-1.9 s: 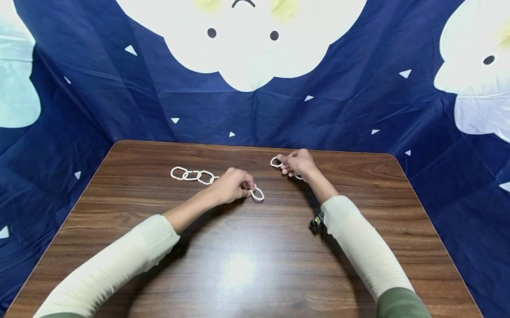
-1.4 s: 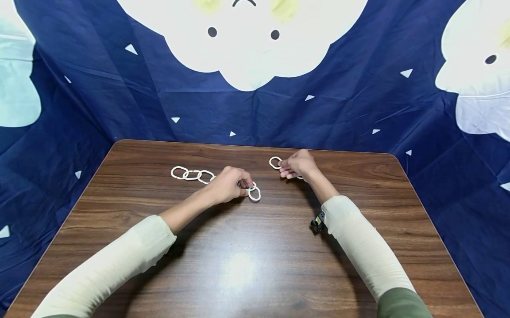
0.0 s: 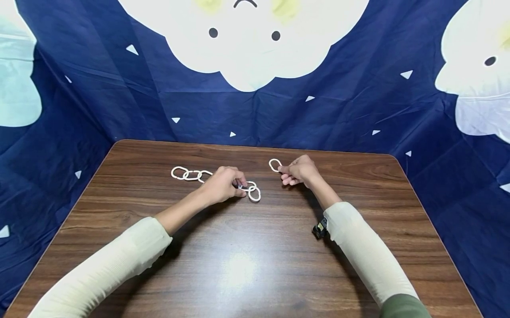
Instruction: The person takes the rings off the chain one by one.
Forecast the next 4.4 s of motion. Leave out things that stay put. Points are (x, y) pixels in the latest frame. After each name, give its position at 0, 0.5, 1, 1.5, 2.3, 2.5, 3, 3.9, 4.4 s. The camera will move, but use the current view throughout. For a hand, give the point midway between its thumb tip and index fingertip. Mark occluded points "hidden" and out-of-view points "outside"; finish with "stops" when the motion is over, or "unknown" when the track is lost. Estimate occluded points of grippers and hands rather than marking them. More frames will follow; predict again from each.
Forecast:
right hand: (274, 171) (273, 181) (265, 191) (249, 198) (242, 201) (240, 201) (239, 202) (247, 200) (250, 194)

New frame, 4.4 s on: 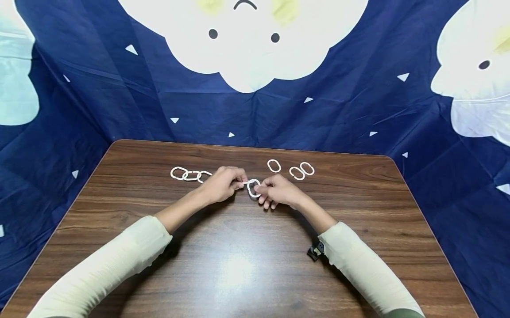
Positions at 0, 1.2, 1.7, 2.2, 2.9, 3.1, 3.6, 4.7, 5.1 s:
white oval ring: (254, 188) (258, 181) (258, 180) (259, 181) (264, 182) (267, 182) (274, 183) (282, 182) (284, 180)
left hand: (238, 185) (237, 181) (238, 181) (238, 182) (240, 184) (240, 185) (240, 191) (239, 194) (241, 195)
right hand: (249, 194) (252, 187) (252, 186) (253, 187) (258, 187) (260, 186) (266, 185) (278, 188) (281, 187)

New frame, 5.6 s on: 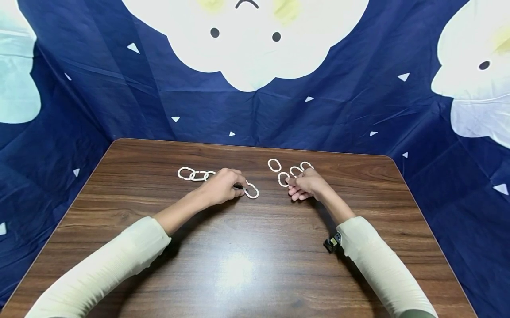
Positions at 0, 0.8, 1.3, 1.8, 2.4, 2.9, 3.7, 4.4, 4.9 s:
right hand: (281, 186) (281, 188) (274, 190) (261, 192) (247, 194) (243, 196) (244, 200) (248, 192) (249, 189)

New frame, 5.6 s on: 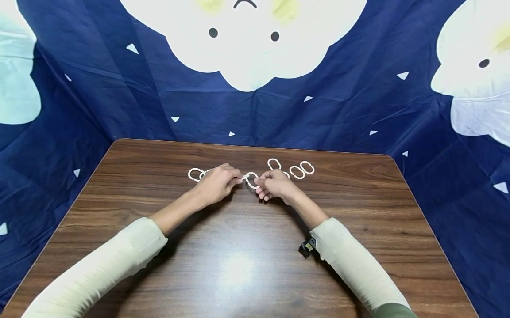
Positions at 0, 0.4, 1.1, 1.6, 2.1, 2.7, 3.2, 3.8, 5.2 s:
white oval ring: (253, 180) (252, 178) (252, 177) (253, 176) (257, 177) (265, 181) (271, 185) (273, 185) (275, 186)
white oval ring: (242, 178) (242, 175) (243, 173) (243, 174) (242, 175) (244, 178) (244, 183) (246, 188) (247, 189)
left hand: (234, 182) (234, 178) (232, 173) (232, 174) (232, 174) (234, 180) (236, 187) (236, 195) (237, 196)
right hand: (248, 184) (246, 182) (246, 181) (246, 180) (251, 180) (260, 183) (266, 186) (270, 187) (275, 187)

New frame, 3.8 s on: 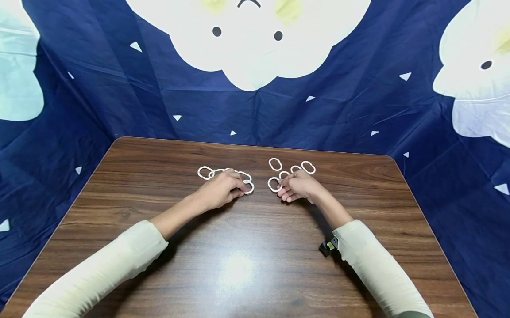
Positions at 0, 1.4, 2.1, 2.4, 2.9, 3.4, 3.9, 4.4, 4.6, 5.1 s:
left hand: (238, 194) (238, 195) (236, 189) (234, 184) (234, 180) (235, 173) stops
right hand: (272, 187) (276, 186) (274, 186) (271, 188) (263, 190) (256, 191) (250, 194) (246, 195) (246, 194) (248, 191)

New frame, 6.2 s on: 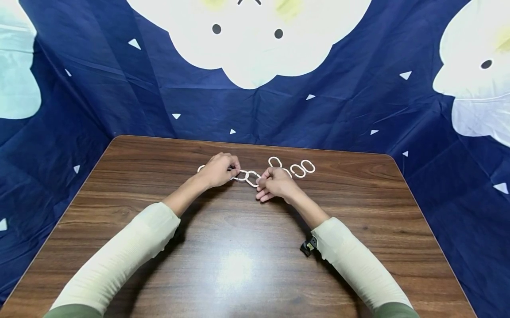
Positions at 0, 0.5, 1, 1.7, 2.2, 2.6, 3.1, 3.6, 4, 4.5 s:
white oval ring: (253, 178) (253, 177) (253, 178) (247, 180) (246, 182) (247, 183) (248, 184) (253, 188) (259, 190) (266, 193)
right hand: (251, 183) (249, 178) (247, 176) (243, 178) (240, 178) (239, 179) (240, 179) (249, 186) (258, 190) (266, 195)

